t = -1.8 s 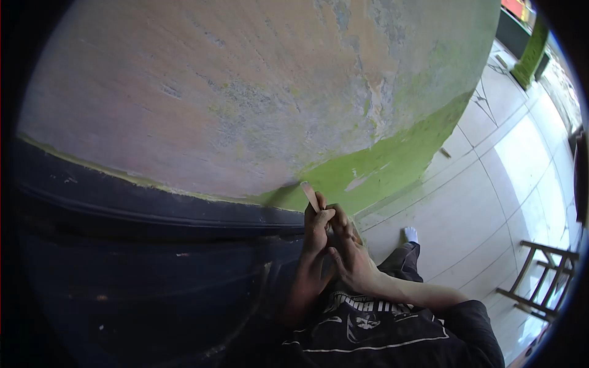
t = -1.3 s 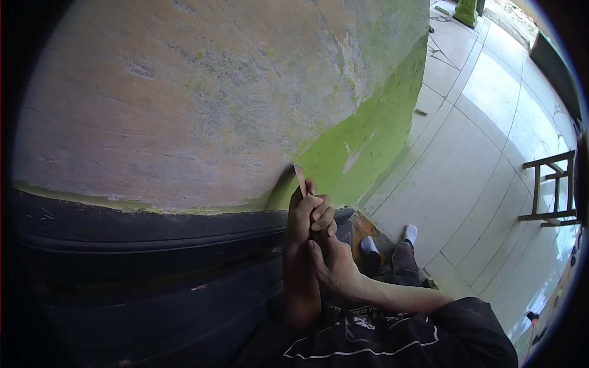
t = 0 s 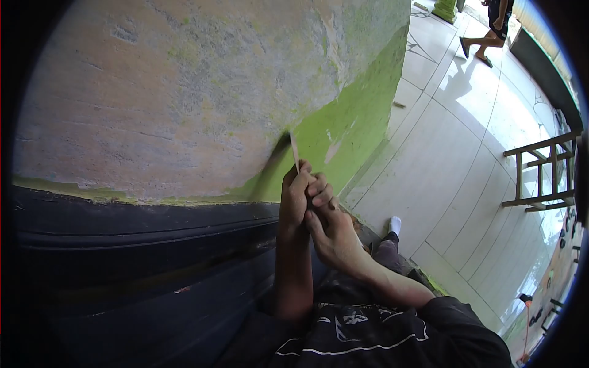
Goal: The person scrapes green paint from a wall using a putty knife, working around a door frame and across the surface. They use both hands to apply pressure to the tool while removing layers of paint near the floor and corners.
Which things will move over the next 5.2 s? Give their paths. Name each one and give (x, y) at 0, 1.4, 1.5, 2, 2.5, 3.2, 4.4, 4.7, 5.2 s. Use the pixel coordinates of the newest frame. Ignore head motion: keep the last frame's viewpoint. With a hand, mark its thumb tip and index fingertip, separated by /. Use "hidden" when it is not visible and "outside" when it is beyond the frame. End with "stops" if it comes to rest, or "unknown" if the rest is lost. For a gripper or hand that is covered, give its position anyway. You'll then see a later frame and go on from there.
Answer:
metal putty knife: (297, 162) (278, 193) (284, 178) (279, 179) (280, 176) (299, 150) (306, 140) (302, 143) (303, 148)
left hand: (311, 174)/(307, 170) (296, 207)/(292, 193) (299, 201)/(294, 187) (301, 188)/(293, 176) (302, 190)/(296, 180) (313, 171)/(305, 165) (320, 154)/(314, 151) (317, 160)/(313, 157) (320, 164)/(315, 159)
right hand: (310, 217)/(309, 212) (291, 253)/(294, 245) (291, 241)/(294, 234) (295, 237)/(297, 230) (293, 236)/(292, 228) (309, 208)/(309, 204) (311, 198)/(312, 194) (311, 204)/(311, 194) (314, 205)/(314, 200)

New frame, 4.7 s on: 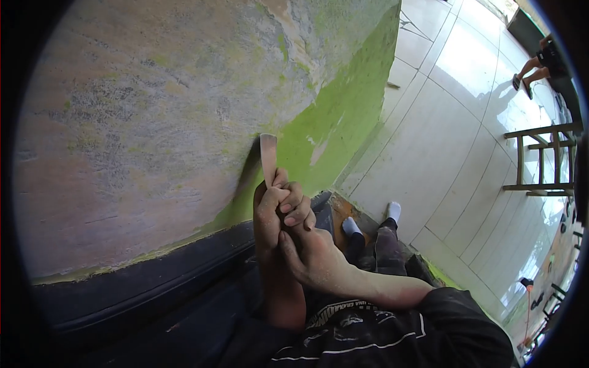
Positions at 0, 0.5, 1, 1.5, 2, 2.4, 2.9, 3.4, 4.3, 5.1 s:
metal putty knife: (270, 171) (272, 177) (264, 185) (271, 179) (291, 153) (286, 163) (317, 130) (330, 122) (398, 214) (399, 165)
left hand: (288, 192)/(283, 188) (293, 193)/(286, 189) (286, 209)/(276, 204) (293, 193)/(285, 191) (312, 167)/(305, 169) (304, 179)/(297, 180) (327, 141)/(323, 156) (338, 129)/(332, 143) (408, 215)/(415, 219) (400, 165)/(403, 169)
right hand: (285, 241)/(285, 228) (288, 243)/(288, 234) (286, 248)/(284, 237) (286, 246)/(287, 237) (306, 218)/(304, 211) (299, 229)/(299, 218) (325, 190)/(320, 175) (337, 171)/(331, 159) (404, 236)/(405, 227) (406, 173)/(403, 163)

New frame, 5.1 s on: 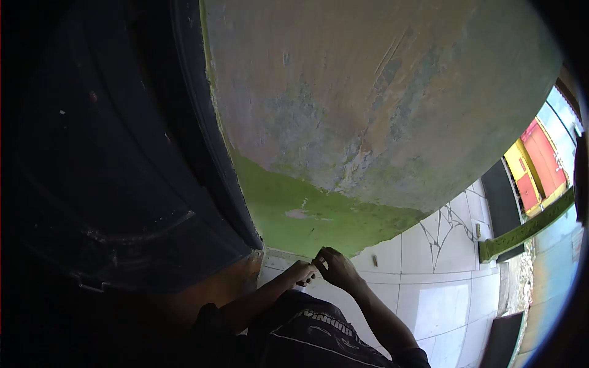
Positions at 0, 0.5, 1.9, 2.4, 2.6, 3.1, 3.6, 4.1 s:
metal putty knife: (318, 263) (337, 248) (343, 208) (343, 207) (341, 205) (333, 199) (339, 202) (340, 206)
left hand: (317, 268)/(315, 272) (329, 279)/(332, 280) (355, 242)/(363, 239) (357, 239)/(365, 240) (357, 240)/(365, 241) (347, 236)/(358, 237) (350, 240)/(358, 240) (351, 238)/(361, 240)
right hand: (316, 263)/(320, 260) (332, 275)/(331, 271) (344, 240)/(355, 232) (346, 240)/(355, 232) (344, 240)/(354, 232) stops

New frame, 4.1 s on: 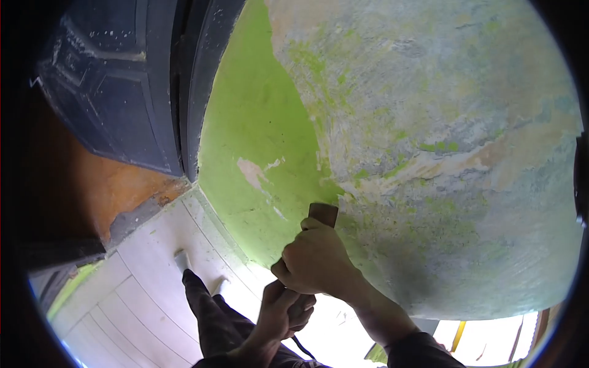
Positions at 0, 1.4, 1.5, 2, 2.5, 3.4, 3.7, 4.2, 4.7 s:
metal putty knife: (322, 216) (321, 196) (322, 201) (327, 204) (323, 173) (174, 361) (121, 343) (180, 276) (193, 201)
left hand: (299, 278)/(309, 291) (295, 268)/(303, 277) (296, 276)/(306, 285) (300, 276)/(311, 284) (295, 259)/(308, 270) outside outside/(129, 347) (152, 326)/(167, 302) (207, 126)/(241, 167)
right hand: (282, 263)/(305, 264) (276, 248)/(298, 248) (275, 251)/(297, 253) (282, 252)/(302, 254) (276, 232)/(301, 231) (234, 348)/(231, 348) outside/(124, 352) (172, 292)/(174, 285) (172, 259)/(218, 223)

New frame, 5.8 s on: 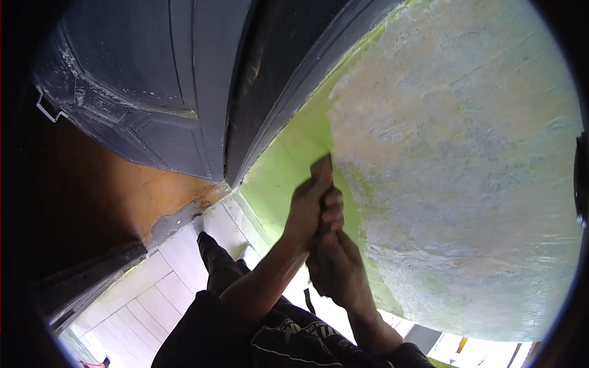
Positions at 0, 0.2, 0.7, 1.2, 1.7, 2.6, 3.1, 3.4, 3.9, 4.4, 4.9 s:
metal putty knife: (325, 179) (324, 168) (333, 195) (313, 147) (319, 139) (347, 179) (339, 157) (337, 150) (325, 133) (327, 127) (337, 136)
left hand: (324, 167)/(330, 178) (322, 154)/(333, 152) (335, 177)/(345, 181) (316, 143)/(321, 154) (318, 136)/(330, 131) (357, 207)/(351, 165) (346, 185)/(336, 141) (341, 179)/(332, 140) (325, 162)/(321, 126) (329, 156)/(326, 121) (335, 169)/(334, 132)
right hand: (329, 237)/(317, 246) (322, 225)/(311, 227) (337, 238)/(321, 245) (323, 207)/(306, 217) (325, 204)/(313, 226) (343, 235)/(345, 205) (332, 225)/(335, 195) (332, 215)/(333, 190) (317, 207)/(321, 179) (322, 210)/(325, 181) (323, 211)/(322, 183)

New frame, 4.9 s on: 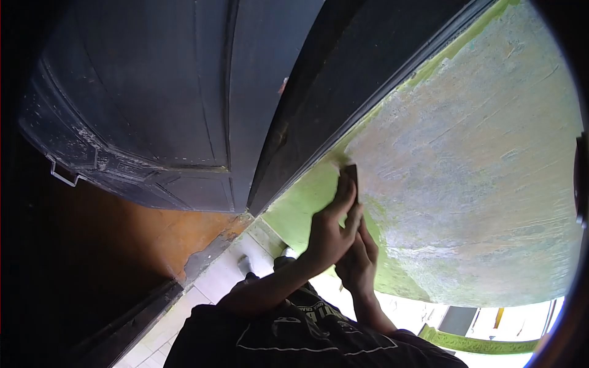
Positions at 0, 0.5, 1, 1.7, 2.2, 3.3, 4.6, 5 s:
metal putty knife: (354, 181) (357, 178) (356, 177) (339, 182) (366, 212) (351, 197) (334, 182) (347, 193)
left hand: (358, 207)/(353, 181) (363, 211)/(359, 181) (362, 210)/(354, 179) (346, 216)/(339, 188) (377, 244)/(367, 215) (356, 231)/(351, 201) (349, 214)/(338, 184) (354, 221)/(350, 190)
right hand: (353, 235)/(348, 214) (355, 229)/(355, 208) (355, 227)/(355, 204) (342, 234)/(335, 214) (374, 256)/(366, 236) (356, 242)/(355, 223) (346, 230)/(335, 217) (353, 231)/(350, 213)

